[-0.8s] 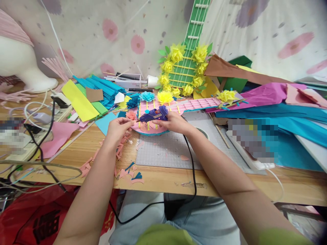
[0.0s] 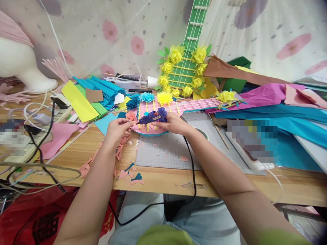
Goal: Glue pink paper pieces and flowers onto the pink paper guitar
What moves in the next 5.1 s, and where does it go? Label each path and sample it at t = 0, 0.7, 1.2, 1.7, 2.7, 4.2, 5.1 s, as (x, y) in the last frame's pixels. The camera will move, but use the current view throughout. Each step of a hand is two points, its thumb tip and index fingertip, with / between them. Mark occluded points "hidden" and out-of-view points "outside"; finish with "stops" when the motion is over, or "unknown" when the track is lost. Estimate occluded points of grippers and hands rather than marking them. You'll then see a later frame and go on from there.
purple hot glue gun: (154, 116) (165, 107) (169, 104) (169, 104) (170, 103) (173, 100) (172, 100)
small pink paper piece: (134, 123) (120, 124) (126, 123) (127, 122) (123, 116) (127, 121) (127, 117)
left hand: (137, 123)/(132, 124) (123, 124)/(114, 121) (128, 123)/(122, 122) (129, 121)/(124, 122) (124, 113)/(126, 120) (129, 122)/(123, 119) (129, 118)/(121, 113)
right hand: (152, 124)/(155, 123) (160, 113)/(165, 118) (163, 110)/(170, 117) (163, 109)/(170, 117) (164, 109)/(170, 115) (166, 105)/(172, 112) (166, 106)/(171, 112)

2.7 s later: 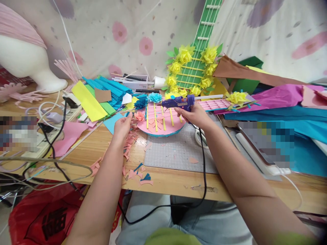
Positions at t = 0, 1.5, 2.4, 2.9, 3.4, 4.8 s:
purple hot glue gun: (180, 103) (183, 100) (182, 101) (183, 101) (186, 99) (168, 113)
small pink paper piece: (131, 116) (136, 121) (136, 117) (146, 126) (146, 127) (143, 120)
left hand: (133, 112)/(135, 120) (138, 122)/(132, 119) (137, 118)/(130, 112) (151, 129)/(150, 126) (152, 130)/(149, 127) (145, 119)/(137, 119)
right hand: (174, 109)/(180, 115) (177, 105)/(181, 113) (176, 106)/(181, 112) (178, 107)/(182, 112) (180, 105)/(184, 112) (165, 120)/(172, 123)

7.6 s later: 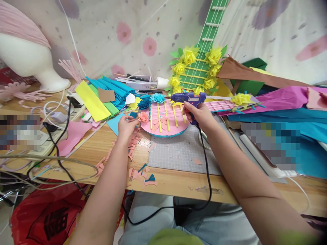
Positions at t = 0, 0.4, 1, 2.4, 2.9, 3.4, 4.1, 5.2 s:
purple hot glue gun: (189, 99) (191, 97) (194, 95) (195, 98) (200, 94) (200, 94) (186, 105) (182, 110)
small pink paper piece: (138, 121) (138, 120) hidden (155, 122) hidden hidden hidden hidden
left hand: (140, 121)/(132, 118) (140, 119)/(133, 117) (133, 115)/(134, 115) (157, 122)/(156, 120) (161, 127)/(165, 127) (160, 122)/(163, 120) (161, 115)/(154, 111) (160, 117)/(149, 112)
right hand: (183, 102)/(186, 112) (185, 100)/(188, 111) (188, 98)/(191, 108) (187, 102)/(192, 110) (193, 98)/(197, 105) (193, 97)/(196, 107) (184, 112)/(186, 118) (178, 117)/(186, 123)

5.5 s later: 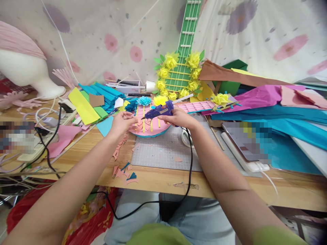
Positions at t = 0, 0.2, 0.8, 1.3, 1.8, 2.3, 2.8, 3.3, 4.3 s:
purple hot glue gun: (160, 111) (160, 111) (159, 113) (164, 106) (168, 101) (168, 103) (167, 107) stops
left hand: (139, 119)/(132, 115) (140, 119)/(132, 115) (141, 118)/(132, 115) (140, 116)/(133, 113) (142, 113)/(134, 109) (131, 112)/(121, 108) (115, 122)/(106, 120) (124, 121)/(116, 118) (122, 116)/(121, 118)
right hand: (156, 118)/(167, 122) (156, 118)/(166, 123) (156, 119)/(165, 124) (160, 112)/(168, 119) (163, 104)/(166, 114) (163, 105)/(165, 115) (162, 111)/(166, 119) stops

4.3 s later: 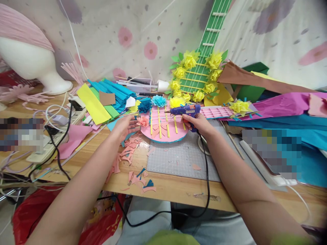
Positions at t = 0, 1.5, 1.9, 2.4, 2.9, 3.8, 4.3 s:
purple hot glue gun: (186, 110) (187, 110) (188, 112) (193, 110) (192, 110) (192, 110) (197, 105)
left hand: (137, 116)/(136, 118) (135, 118)/(136, 120) (133, 122)/(135, 122) (136, 125)/(133, 118) (141, 125)/(145, 123) (137, 124)/(135, 123) (139, 126)/(134, 126)
right hand: (182, 115)/(184, 122) (182, 115)/(187, 123) (183, 117)/(186, 124) (186, 114)/(189, 121) (186, 115)/(188, 122) (186, 115)/(189, 122) (190, 110)/(189, 117)

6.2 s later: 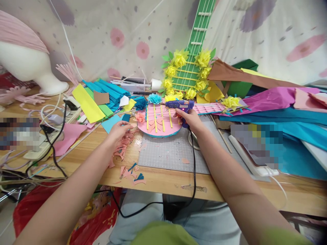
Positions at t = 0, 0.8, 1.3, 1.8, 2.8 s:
thin pink paper scrap: (132, 128) (135, 122) stops

